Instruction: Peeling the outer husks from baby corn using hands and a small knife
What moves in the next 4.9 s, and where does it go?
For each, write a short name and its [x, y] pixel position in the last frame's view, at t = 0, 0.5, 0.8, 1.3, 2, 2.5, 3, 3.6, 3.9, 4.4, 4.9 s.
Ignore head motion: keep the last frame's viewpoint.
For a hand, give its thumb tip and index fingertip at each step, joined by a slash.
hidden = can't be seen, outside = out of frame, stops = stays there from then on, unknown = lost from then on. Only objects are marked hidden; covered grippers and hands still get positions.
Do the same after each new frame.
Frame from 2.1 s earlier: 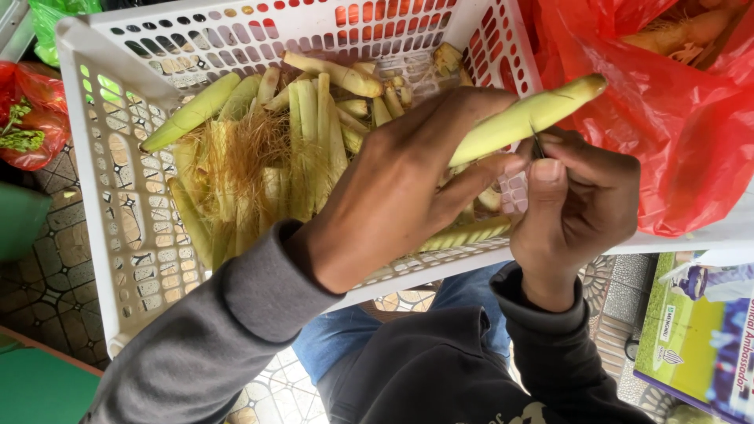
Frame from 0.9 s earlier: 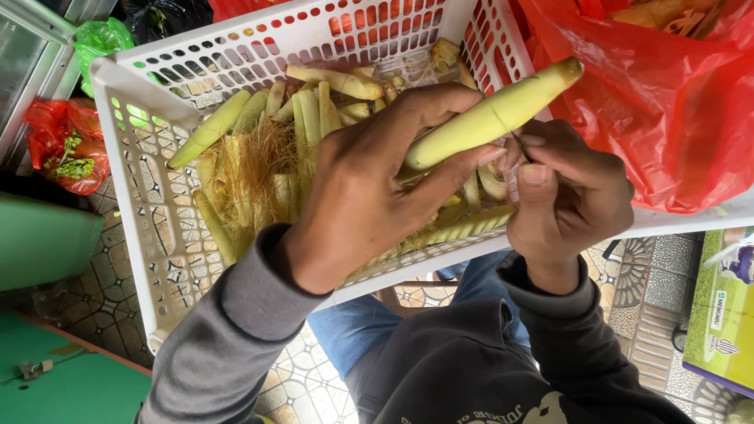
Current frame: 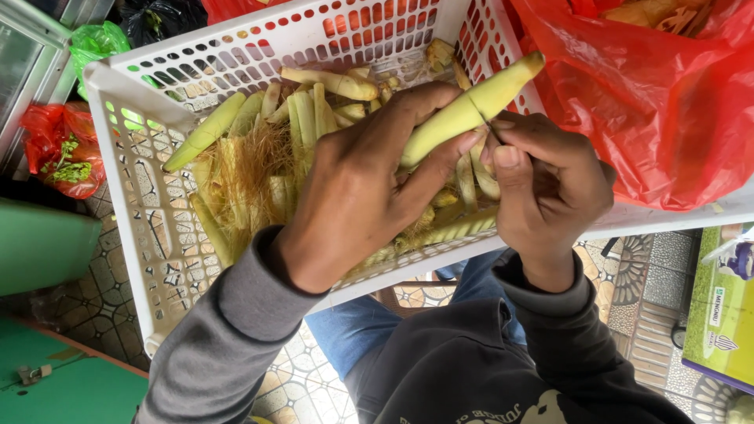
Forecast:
black utility knife: [496, 135] [495, 140] [505, 134] [501, 134] [476, 146] [483, 146] [449, 122] [467, 168] [520, 245] [523, 116] [507, 135]
plump green baby corn: [469, 112] [468, 117] [470, 112] [476, 118] [445, 131] [398, 85] [399, 91] [384, 81] [296, 79] [436, 107] [447, 112]
left hand: [456, 140]/[448, 95] [463, 153]/[461, 103] [461, 142]/[459, 87] [494, 162]/[469, 93] [429, 139]/[446, 163] [402, 112]/[409, 43] [413, 117]/[400, 60] [400, 99]/[392, 48] [238, 35]/[212, 8] [461, 160]/[437, 64] [425, 126]/[441, 92]
right hand: [509, 153]/[511, 131] [509, 156]/[508, 132] [514, 152]/[520, 133] [510, 157]/[520, 131] [488, 160]/[489, 141] [500, 153]/[504, 143] [462, 143]/[465, 122] [448, 129]/[444, 117] [405, 153]/[393, 154] [463, 49]/[484, 71] [496, 82]/[471, 49]

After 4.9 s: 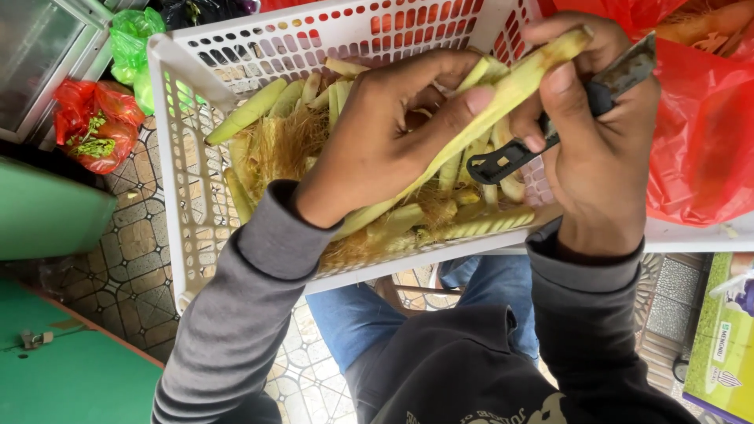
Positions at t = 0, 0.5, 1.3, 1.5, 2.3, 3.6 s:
black utility knife: [560, 121] [563, 118] [587, 110] [583, 111] [631, 106] [512, 159]
plump green baby corn: [507, 94] [501, 91] [544, 58] [544, 57] [685, 18] [476, 72]
pale green corn husk: hidden [438, 79] [465, 47] [462, 44] [296, 22] [405, 166]
left hand: [489, 103]/[503, 76] [476, 86]/[447, 60] [480, 99]/[496, 56] [470, 93]/[489, 69] [334, 5]/outside [391, 34]/[394, 19]
right hand: [559, 68]/[533, 41] [527, 84]/[544, 15] [609, 49]/[631, 22] [609, 48]/[628, 13] [731, 47]/[719, 80] [524, 102]/[535, 98]

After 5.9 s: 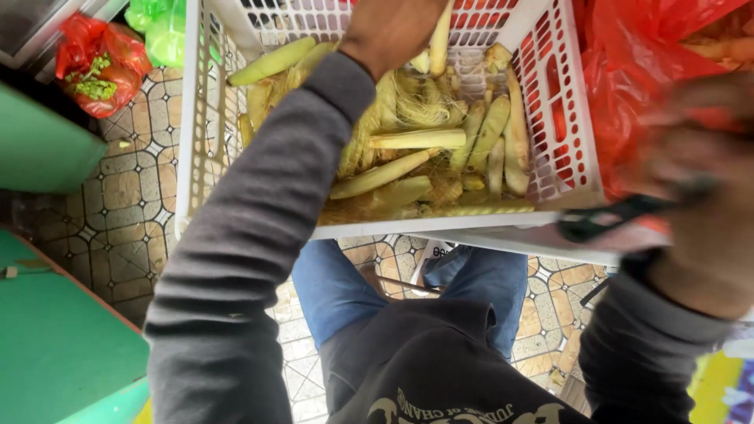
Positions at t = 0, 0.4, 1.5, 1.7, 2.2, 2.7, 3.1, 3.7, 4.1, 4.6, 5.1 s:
black utility knife: [642, 206] [544, 175] [601, 160] [596, 162] [592, 149] [584, 151] [512, 114] [501, 107] [509, 113] [515, 113] [516, 113]
slender yellowish baby corn: [516, 115] [516, 115] [517, 75] [458, 109] [496, 128] [485, 62] [497, 44] [512, 71] [514, 68] [520, 65] [523, 69]
short pale corn piece with brown end: [439, 38] [421, 4] [389, 41] stops
left hand: [427, 26]/[439, 12] [397, 55]/[418, 52] [529, 78]/[527, 68] [426, 102]/[384, 122] [490, 114]/[501, 124] [459, 98]/[474, 73] [468, 84]/[473, 46] [468, 108]/[483, 73] [483, 117]/[489, 70] [493, 122]/[494, 65] [488, 110]/[491, 67]
right hand: [639, 139]/[654, 174] [541, 123]/[546, 75] [633, 127]/[651, 100] [622, 129]/[642, 106] [608, 115]/[618, 77] [637, 131]/[620, 82] [507, 122]/[511, 92] [501, 122]/[513, 105] [512, 126]/[524, 115] [518, 125]/[529, 114] [520, 127]/[528, 115]

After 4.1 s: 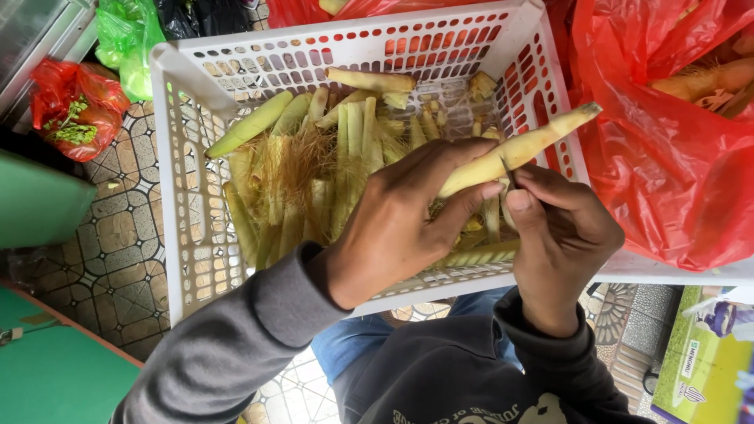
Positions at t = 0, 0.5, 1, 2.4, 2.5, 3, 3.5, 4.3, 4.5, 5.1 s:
black utility knife: [511, 179] [518, 179] [520, 181] [526, 198] [529, 197] [528, 191] [529, 193] [494, 170] [492, 167] [486, 171]
slender yellowish baby corn: [516, 151] [526, 157] [534, 160] [538, 164] [547, 159] [549, 145] [529, 171] [483, 138] [477, 139] [463, 141]
left hand: [485, 188]/[488, 148] [497, 198]/[494, 148] [490, 185]/[491, 152] [499, 192]/[496, 154] [498, 189]/[497, 153] [493, 184]/[493, 148] [483, 191]/[500, 173] [454, 156]/[463, 115] [454, 157]/[465, 118] [447, 142]/[462, 111]
right hand: [516, 194]/[527, 180] [523, 195]/[533, 178] [526, 199]/[533, 180] [528, 211]/[535, 189] [532, 209]/[537, 185] [532, 201]/[534, 179] [527, 200]/[530, 174] [501, 186]/[507, 166] [500, 184]/[509, 161] [490, 179]/[493, 160]

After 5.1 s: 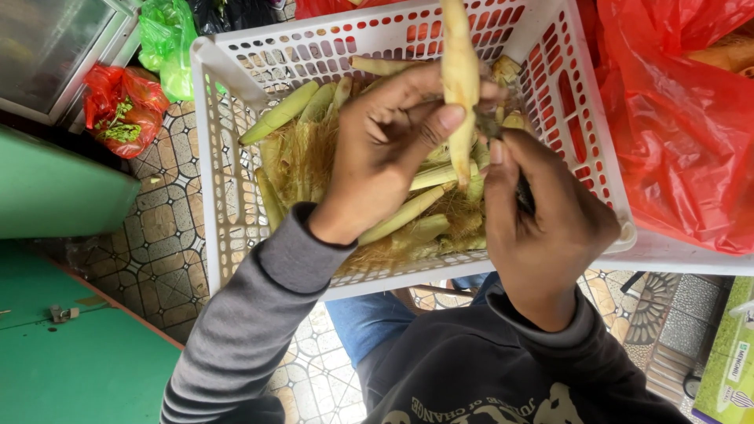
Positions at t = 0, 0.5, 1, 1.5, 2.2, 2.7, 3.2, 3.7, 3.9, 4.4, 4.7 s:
black utility knife: [501, 144] [522, 149] [587, 135] [592, 139] [604, 143] [607, 143] [664, 138] [562, 161] [545, 167] [569, 162] [569, 160]
slender yellowish baby corn: [459, 82] [402, 67] [537, 110] [540, 104] [563, 102] [567, 99] [713, 58] [526, 123] [501, 137] [545, 113] [542, 111]
yellowish corn husk: hidden hidden hidden [473, 125] [416, 91] [449, 117] [366, 80] [435, 85] stops
left hand: [461, 114]/[474, 82] [387, 73]/[408, 23] [488, 154]/[485, 124] [496, 152]/[482, 84] [432, 89]/[425, 83] [481, 154]/[486, 108] [416, 98]/[413, 73] [501, 169]/[510, 100] [472, 159]/[492, 137] [473, 141]/[473, 137] [456, 139]/[451, 142]
right hand: [505, 151]/[508, 132] [524, 133]/[502, 145] [552, 82]/[546, 122] [563, 96]/[566, 60] [610, 94]/[614, 67] [627, 91]/[626, 107] outside [563, 119]/[555, 132] [537, 132]/[520, 134] [574, 113]/[566, 129] [586, 116]/[577, 122]

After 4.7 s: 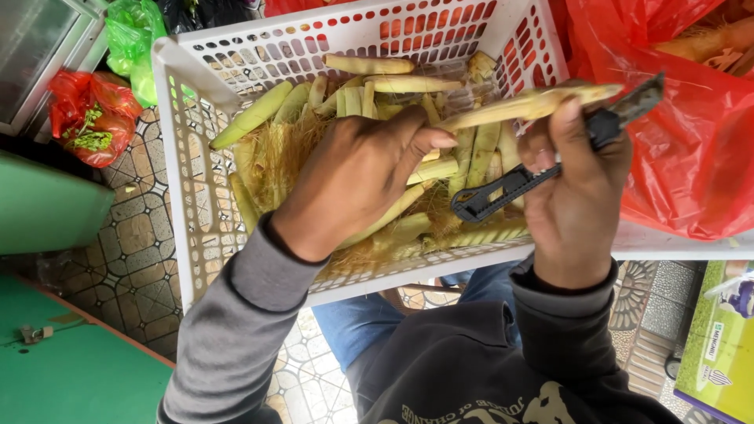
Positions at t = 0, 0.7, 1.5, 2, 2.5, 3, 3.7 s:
slender yellowish baby corn: [524, 107] [532, 105] [528, 110] [533, 109] [527, 114] [515, 118] [521, 135]
left hand: [439, 138]/[433, 141] [465, 146]/[458, 68] [434, 146]/[426, 128] [416, 121]/[419, 115] [427, 121]/[420, 117] [416, 110]/[421, 119] [439, 141]/[448, 144]
right hand: [569, 111]/[560, 118] [572, 110]/[557, 108] [569, 112]/[562, 135] [571, 111]/[566, 133] [561, 116]/[559, 132] [549, 125]/[549, 127] [544, 144]/[581, 75]

